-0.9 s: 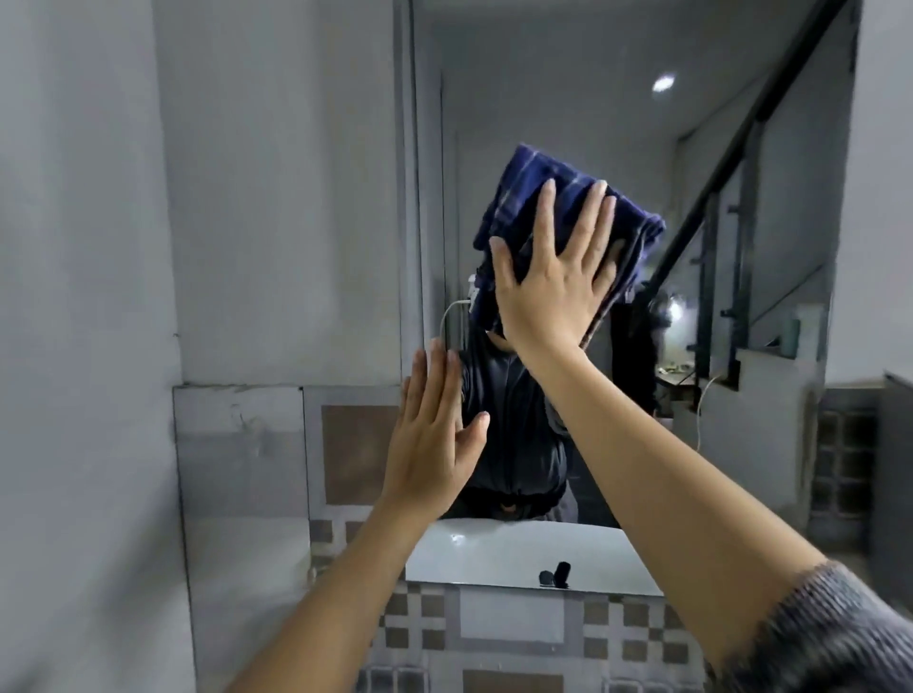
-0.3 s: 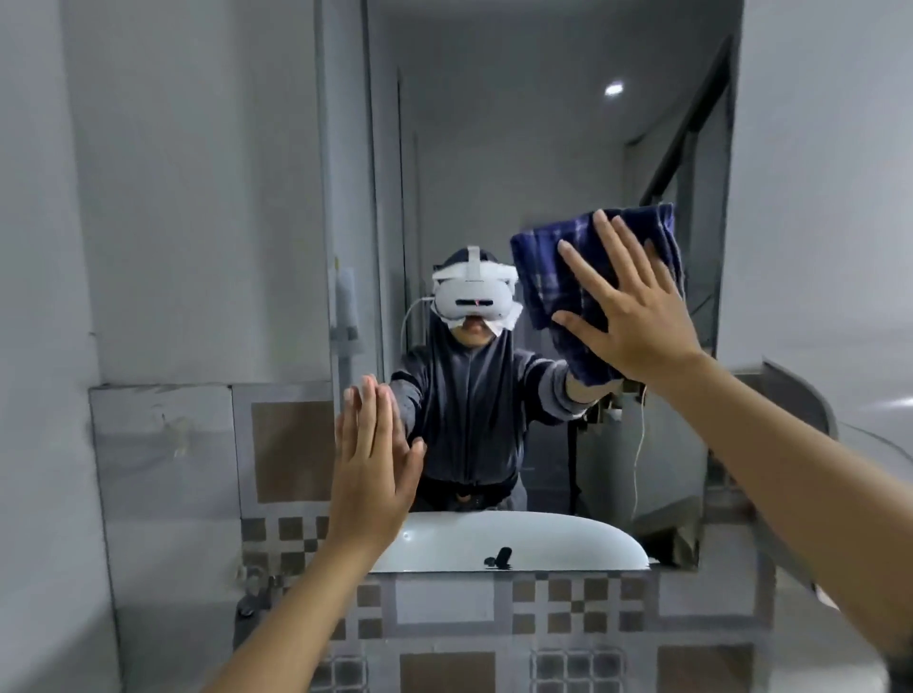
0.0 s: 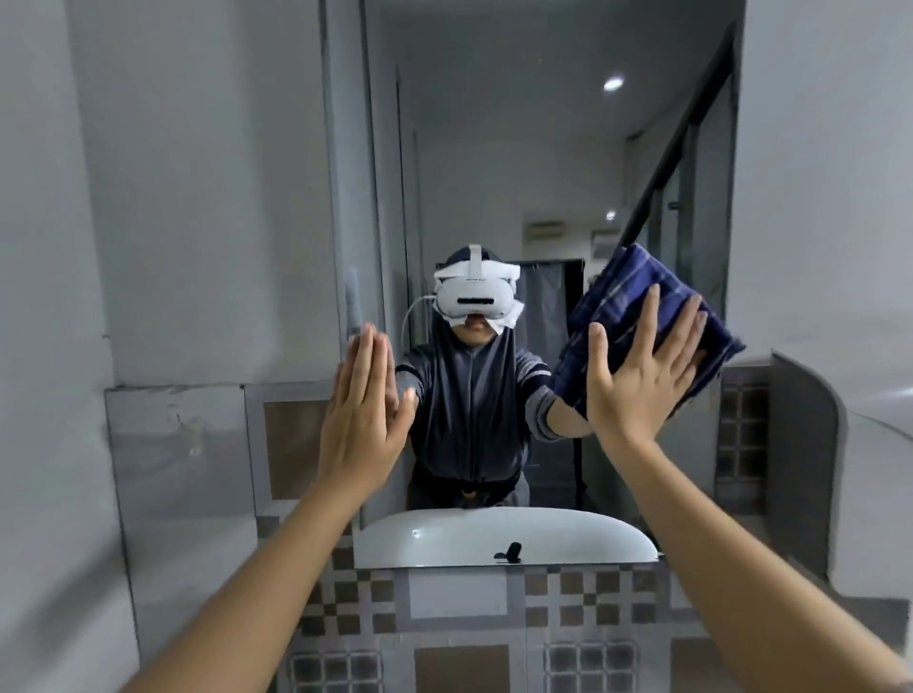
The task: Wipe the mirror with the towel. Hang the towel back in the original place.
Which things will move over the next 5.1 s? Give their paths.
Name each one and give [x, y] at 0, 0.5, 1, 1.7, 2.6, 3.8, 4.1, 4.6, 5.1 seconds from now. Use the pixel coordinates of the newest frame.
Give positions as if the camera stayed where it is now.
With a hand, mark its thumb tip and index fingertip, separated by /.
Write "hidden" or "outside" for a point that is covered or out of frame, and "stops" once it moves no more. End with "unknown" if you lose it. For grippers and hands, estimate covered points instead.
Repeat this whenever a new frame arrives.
blue plaid towel: [642, 332] [491, 320] [482, 400] [440, 491] [634, 532] [591, 645] outside outside [238, 692]
left hand: [413, 388]/[380, 332] [375, 238]/[349, 177] [359, 231]/[324, 192] [391, 360]/[367, 303] [520, 477]/[512, 436] [599, 538]/[599, 528] [550, 599]/[563, 591] outside [202, 650]/[211, 628]
right hand: [595, 325]/[655, 289] [429, 330]/[477, 282] [459, 425]/[444, 372] [385, 501]/[416, 450] [593, 539]/[623, 484] [644, 584]/[629, 524] [599, 655]/[563, 581] outside [282, 562]/[283, 564]

